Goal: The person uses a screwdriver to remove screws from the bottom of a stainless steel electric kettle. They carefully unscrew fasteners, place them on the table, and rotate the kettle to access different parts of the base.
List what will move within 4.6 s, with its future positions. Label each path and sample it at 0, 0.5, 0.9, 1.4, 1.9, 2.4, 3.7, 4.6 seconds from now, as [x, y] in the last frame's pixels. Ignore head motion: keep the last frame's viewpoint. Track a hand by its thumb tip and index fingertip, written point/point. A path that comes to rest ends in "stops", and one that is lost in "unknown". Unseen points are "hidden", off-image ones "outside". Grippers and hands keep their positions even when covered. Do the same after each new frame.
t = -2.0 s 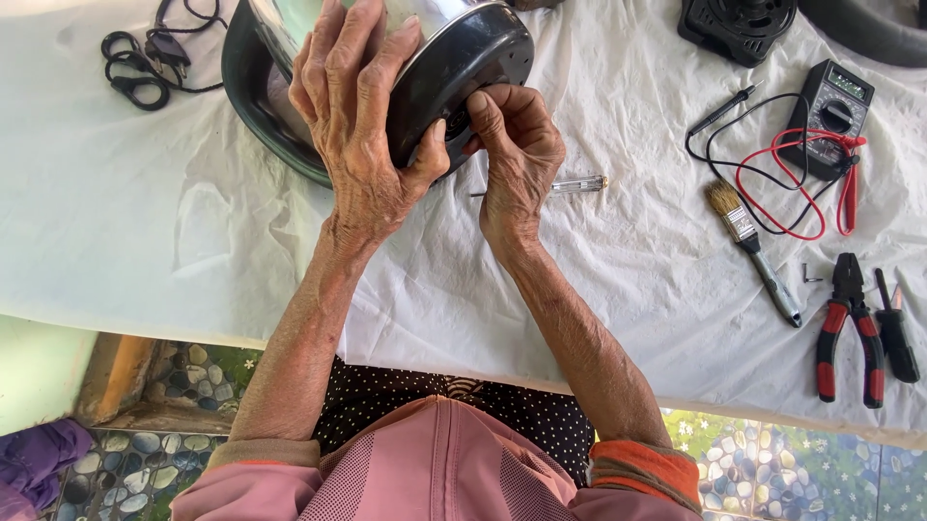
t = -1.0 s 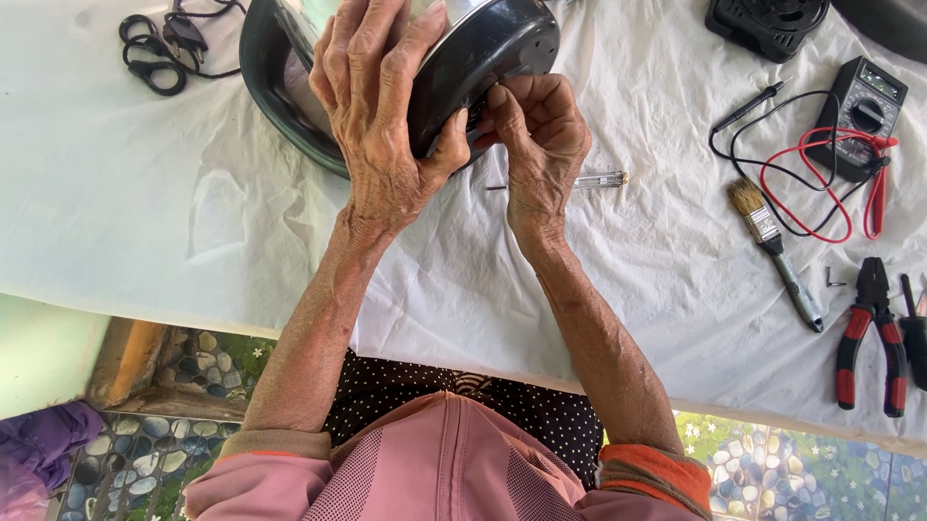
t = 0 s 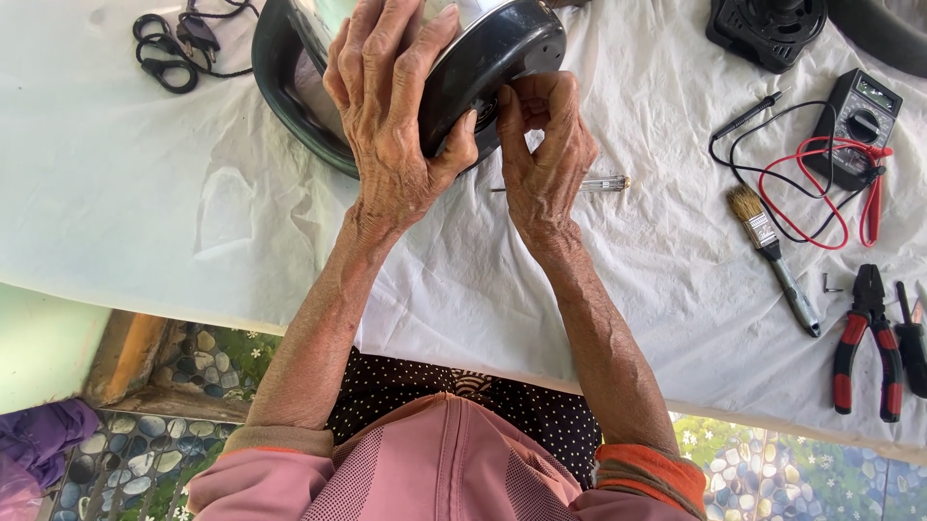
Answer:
clear-handled tester screwdriver: [587, 184] [587, 184] [587, 184] [587, 184] [587, 184] [587, 184] [585, 151] [583, 147]
right hand: [508, 89]/[517, 100] [505, 89]/[515, 100] [508, 91]/[516, 100] [506, 88]/[514, 100] [507, 90]/[515, 94] [510, 92]/[512, 94] [594, 170]/[596, 156] [592, 160]/[592, 151]

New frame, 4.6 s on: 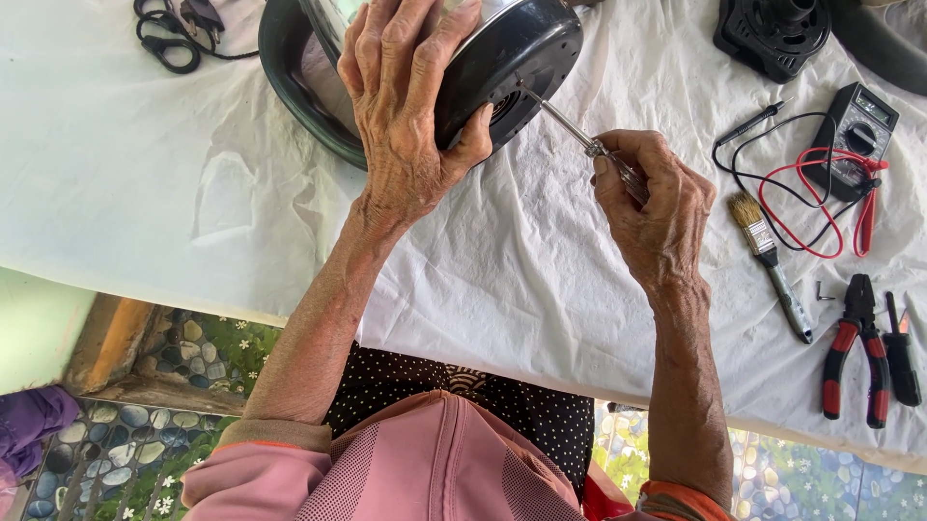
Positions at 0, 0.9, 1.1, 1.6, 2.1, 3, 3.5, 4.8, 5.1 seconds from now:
clear-handled tester screwdriver: [592, 146] [590, 146] [587, 148] [573, 149] [568, 150] [564, 153] [567, 156] [557, 149] [558, 152]
right hand: [601, 160]/[601, 151] [592, 153]/[598, 145] [589, 155]/[599, 146] [578, 150]/[588, 155] [571, 149]/[575, 169] [561, 156]/[566, 159] [546, 164]/[580, 145] [559, 156]/[553, 146] [551, 162]/[562, 137]

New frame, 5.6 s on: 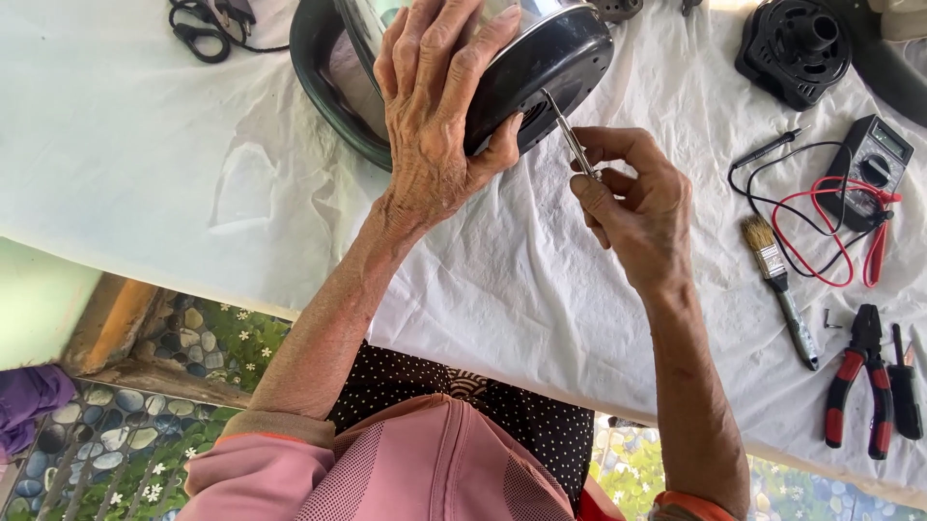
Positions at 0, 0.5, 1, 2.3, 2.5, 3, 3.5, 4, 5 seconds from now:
right hand: [572, 178]/[578, 139] [572, 177]/[582, 139] [582, 169]/[576, 146] [582, 164]/[588, 146] [575, 175]/[580, 148] [569, 178]/[589, 141] [577, 169]/[597, 141] [590, 167]/[602, 143] [579, 164]/[582, 165]

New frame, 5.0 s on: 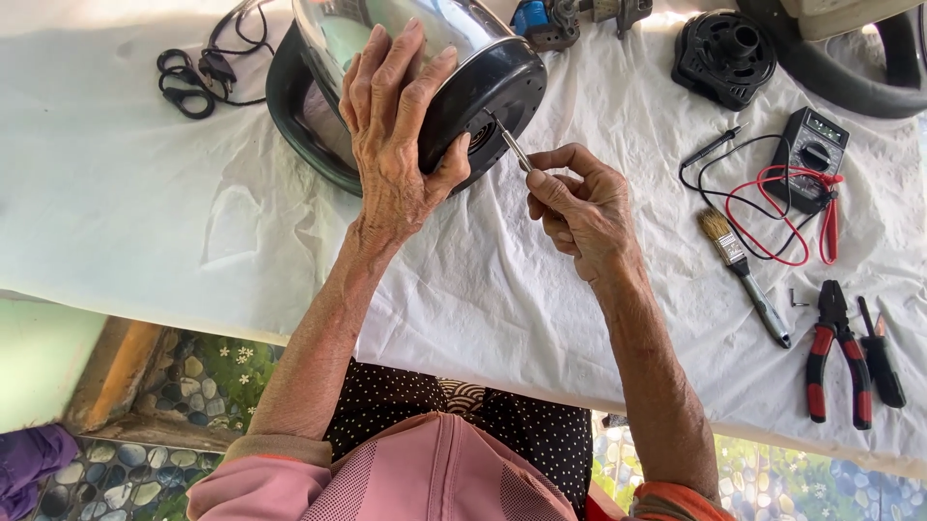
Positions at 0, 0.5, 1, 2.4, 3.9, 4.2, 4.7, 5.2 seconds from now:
stainless steel electric kettle: [413, 69] [411, 67] [411, 56] [417, 58] [506, 156] [506, 150] [491, 120] [481, 102]
clear-handled tester screwdriver: [530, 172] [529, 173] [521, 185] [579, 160] hidden hidden hidden [623, 192]
left hand: [470, 127]/[452, 60] [471, 128]/[453, 60] [472, 130]/[452, 64] [302, 117]/[269, 70] [419, 216]/[369, 135] [408, 217]/[357, 127] [346, 73]/[314, 25] [327, 6]/[307, 70]
right hand: [529, 174]/[532, 175] [533, 173]/[538, 177] [533, 181]/[513, 181] [575, 173]/[581, 159] [579, 173]/[562, 167] [581, 186]/[562, 182] [591, 165]/[555, 159] [565, 216]/[556, 145]

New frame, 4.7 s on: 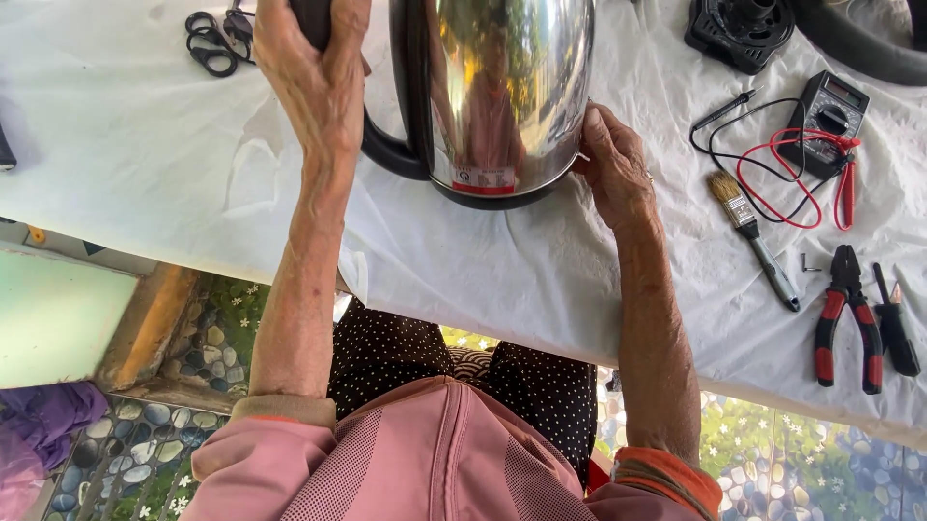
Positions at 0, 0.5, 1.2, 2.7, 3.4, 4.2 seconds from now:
stainless steel electric kettle: [500, 87] [491, 72] [565, 106] [550, 123] [598, 89] outside
left hand: outside outside/[318, 9] [469, 140]/[406, 67] [335, 457]/[420, 379] [448, 152]/[408, 107] outside
right hand: [590, 112]/[557, 111] [561, 156]/[557, 95] [611, 111]/[602, 104] [602, 144]/[604, 134] [435, 141]/[451, 107] [456, 30]/[449, 46]

